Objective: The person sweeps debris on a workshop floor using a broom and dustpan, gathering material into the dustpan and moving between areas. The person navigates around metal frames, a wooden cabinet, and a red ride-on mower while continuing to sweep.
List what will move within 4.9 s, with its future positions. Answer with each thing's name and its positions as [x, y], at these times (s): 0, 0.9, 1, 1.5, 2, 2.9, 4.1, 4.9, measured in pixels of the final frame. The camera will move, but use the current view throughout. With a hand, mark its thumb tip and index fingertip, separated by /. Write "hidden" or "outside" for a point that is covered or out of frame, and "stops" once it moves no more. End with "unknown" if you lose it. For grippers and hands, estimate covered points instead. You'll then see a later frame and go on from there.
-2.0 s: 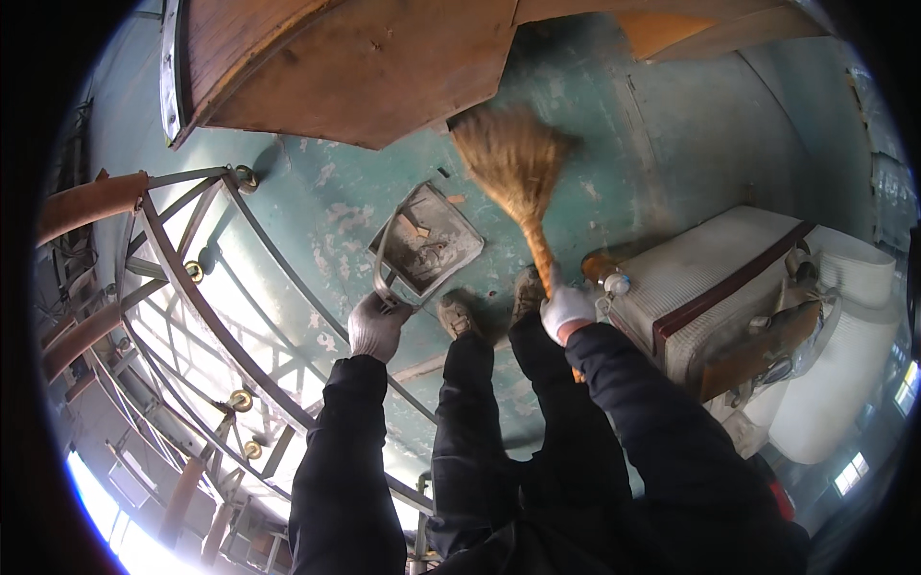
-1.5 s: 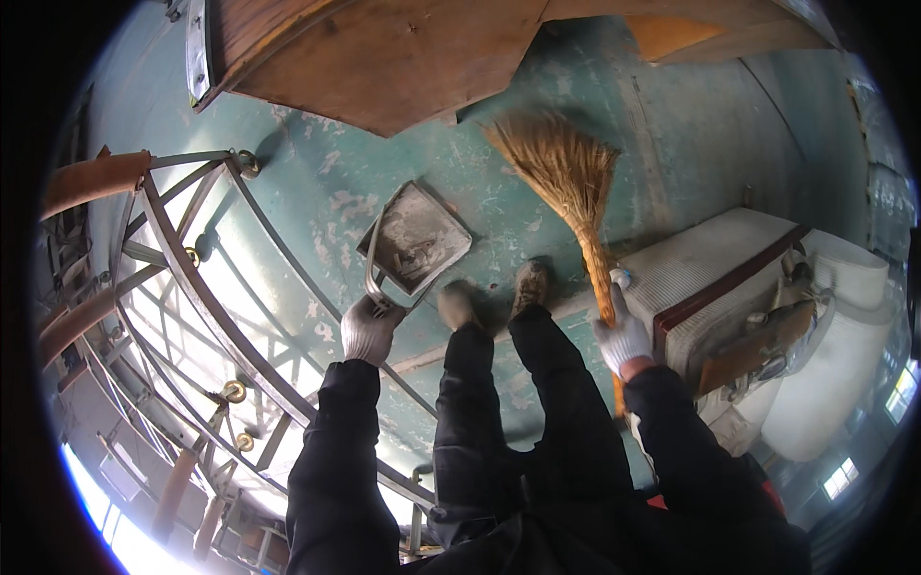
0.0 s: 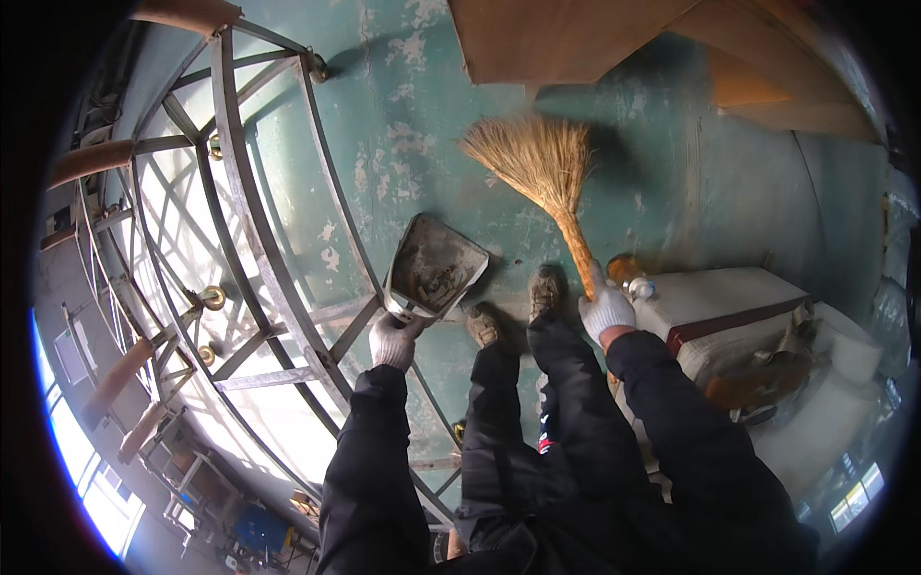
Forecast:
straw broom: [561, 210] [663, 277] [682, 266] [658, 309] [529, 339] [379, 345] [467, 241] [453, 242]
metal dustpan with loop handle: [435, 267] [474, 235] [487, 211] [535, 145] [535, 153] [496, 182] [558, 198] [565, 193]
left hand: [418, 319]/[416, 318] [380, 270]/[375, 263] [400, 255]/[395, 238] [453, 143]/[458, 131] [472, 120]/[473, 114] [477, 116]/[481, 117] [552, 147]/[563, 153] [556, 145]/[566, 151]
right hand: [585, 300]/[597, 260] [655, 396]/[651, 384] [661, 390]/[656, 383] [596, 388]/[586, 381] [424, 382]/[438, 372] [323, 302]/[330, 301] [485, 188]/[482, 190] [390, 179]/[400, 219]

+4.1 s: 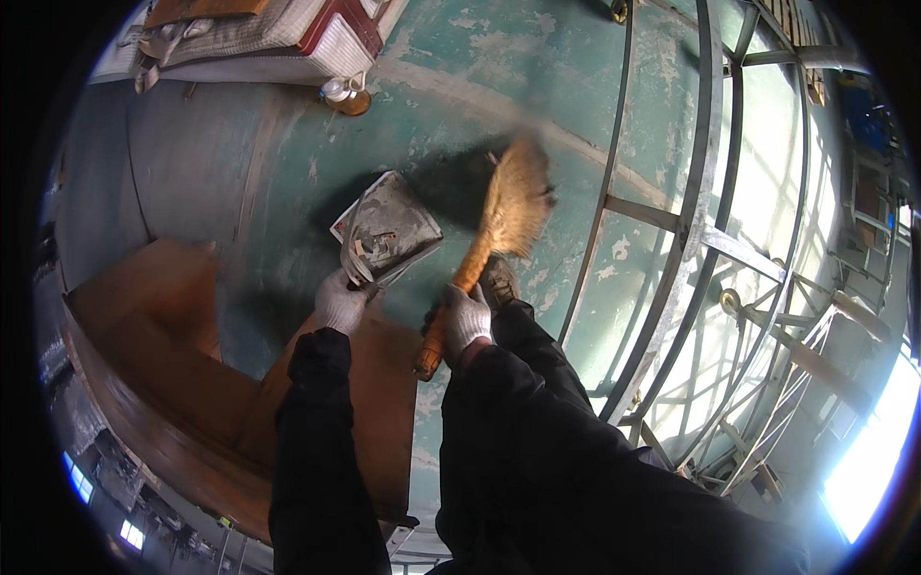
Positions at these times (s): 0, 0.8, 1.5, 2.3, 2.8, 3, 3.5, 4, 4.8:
straw broom: [486, 241] [503, 223] [482, 267] [340, 210] [245, 255] [258, 257] [253, 198] [309, 174] [349, 164]
metal dustpan with loop handle: [386, 230] [377, 231] [367, 254] [351, 287] [341, 300] [343, 291] [362, 277] [378, 284] [413, 303]
left hand: [374, 285]/[366, 273] [370, 285]/[362, 272] [379, 292]/[374, 281] [366, 316]/[364, 308] [367, 308]/[382, 305] [368, 296]/[381, 290] [404, 272]/[414, 272] [423, 281]/[436, 284] [480, 298]/[487, 301]
right hand: [446, 287]/[450, 282] [520, 318]/[535, 274] [531, 361]/[536, 313] [516, 260]/[462, 187] [292, 187]/[288, 185] [285, 201]/[282, 200] [297, 108]/[269, 132] [368, 85]/[331, 105] [422, 71]/[377, 89]

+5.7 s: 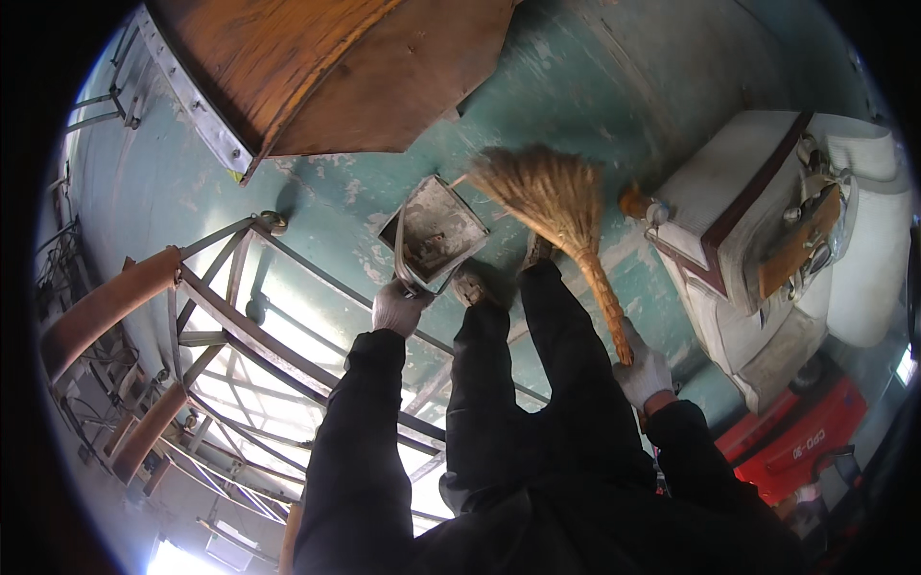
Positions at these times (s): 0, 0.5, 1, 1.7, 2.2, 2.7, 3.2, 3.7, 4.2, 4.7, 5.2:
straw broom: [580, 250] [539, 282] [574, 256] [599, 255] [622, 244] [529, 263] [556, 224] [597, 183] [559, 180] stops
metal dustpan with loop handle: [433, 233] [427, 239] [436, 237] [430, 249] [426, 301] [457, 337] [444, 343] [440, 320] [438, 288] [439, 274] [458, 237]
small thin wood strip: [456, 181] [456, 181] [456, 181] [456, 181] [456, 181] [456, 181] [456, 181] [456, 181] [456, 181] [481, 205] [484, 277]
left hand: [425, 295]/[418, 293] [426, 296]/[420, 296] [438, 293]/[430, 285] [421, 311]/[415, 306] [432, 400]/[427, 391] [464, 407]/[458, 400] [495, 389]/[488, 382] [517, 353]/[510, 353] [534, 350]/[528, 342] [540, 340]/[529, 342] [531, 331]/[521, 329]
right hand: [624, 367]/[629, 319] [598, 393]/[604, 348] [638, 380]/[642, 338] [660, 388]/[660, 343] [656, 348]/[661, 301] [620, 333]/[603, 299] [648, 294]/[632, 260] [631, 255]/[632, 227] [484, 201]/[473, 189] [477, 202]/[478, 196] [476, 219]/[478, 206]

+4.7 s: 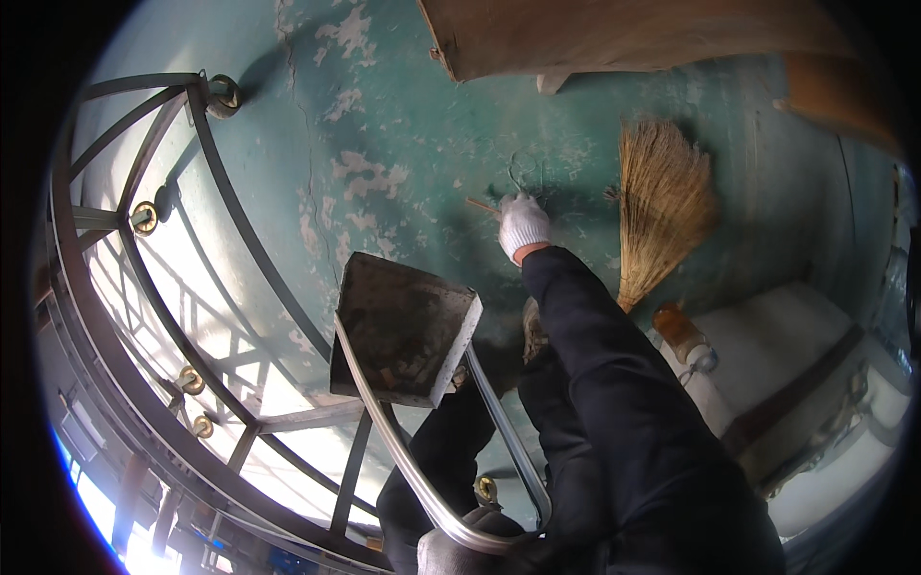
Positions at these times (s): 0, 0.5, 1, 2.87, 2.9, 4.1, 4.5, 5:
straw broom: [643, 266] [643, 266] [643, 266] [682, 304] [691, 314] hidden hidden hidden
metal dustpan with loop handle: [404, 332] [473, 285] [452, 268] [512, 320] [518, 326] hidden hidden hidden
small thin wood strip: [482, 207] [458, 314] [430, 290] [571, 389] [589, 406] hidden hidden hidden
left hand: [540, 542]/[521, 540] [528, 517]/[514, 510] [471, 477]/[458, 475] [417, 483]/[404, 467] [417, 491]/[403, 475] unknown
right hand: [500, 214]/[505, 207] [498, 248]/[509, 230] [507, 198]/[510, 200] [637, 360]/[648, 357] [641, 369]/[650, 365] [855, 457]/[848, 460] unknown

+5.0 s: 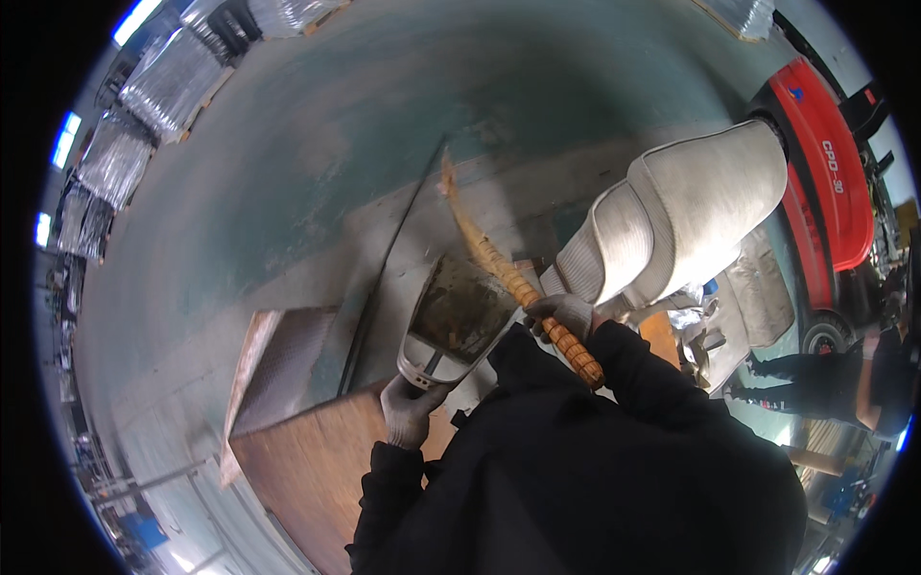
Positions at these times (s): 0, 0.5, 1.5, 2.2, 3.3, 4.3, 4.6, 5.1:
straw broom: [507, 273] [501, 122] [505, 266] [466, 297] [389, 288] [402, 285] [437, 221] [482, 200]
metal dustpan with loop handle: [460, 310] [442, 166] [551, 112] [535, 160] [539, 231] [525, 186] [547, 174] [576, 145]
left hand: [446, 382]/[437, 370] [399, 197]/[397, 198] [507, 71]/[508, 70] [522, 103]/[530, 104] [551, 149]/[555, 143] [544, 119]/[551, 121] [552, 112]/[560, 115] [569, 117]/[576, 123]
right hand: [530, 307]/[529, 314] [519, 171]/[512, 181] [458, 267]/[450, 275] [421, 257]/[421, 280] [369, 238]/[364, 238] [398, 233]/[392, 234] [428, 171]/[433, 168] [485, 157]/[491, 149]

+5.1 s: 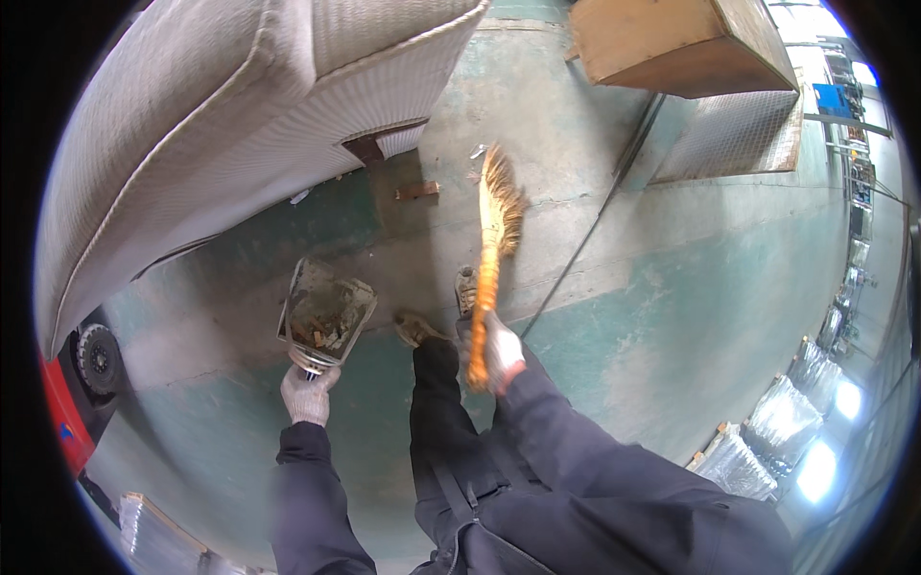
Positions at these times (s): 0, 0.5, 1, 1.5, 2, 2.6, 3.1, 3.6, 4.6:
straw broom: [491, 247] [550, 184] [479, 285] [419, 297] [556, 266] [400, 343] [289, 277] [314, 295] [376, 273]
metal dustpan with loop handle: [327, 312] [349, 261] [359, 233] [345, 242] [339, 285] [302, 308] [273, 345] [287, 339] [289, 324]
left hand: [334, 368]/[321, 356] [352, 309]/[340, 298] [358, 286]/[348, 272] [349, 295]/[338, 280] [335, 341]/[323, 323] [318, 361]/[309, 346] [291, 396]/[282, 385] stops
right hand: [489, 308]/[472, 323] [541, 240]/[546, 248] [526, 377]/[527, 366] [460, 375]/[469, 359] [548, 341]/[553, 342] [460, 448]/[469, 422] [360, 299]/[367, 285] [402, 345]/[399, 319] [440, 351]/[449, 332]

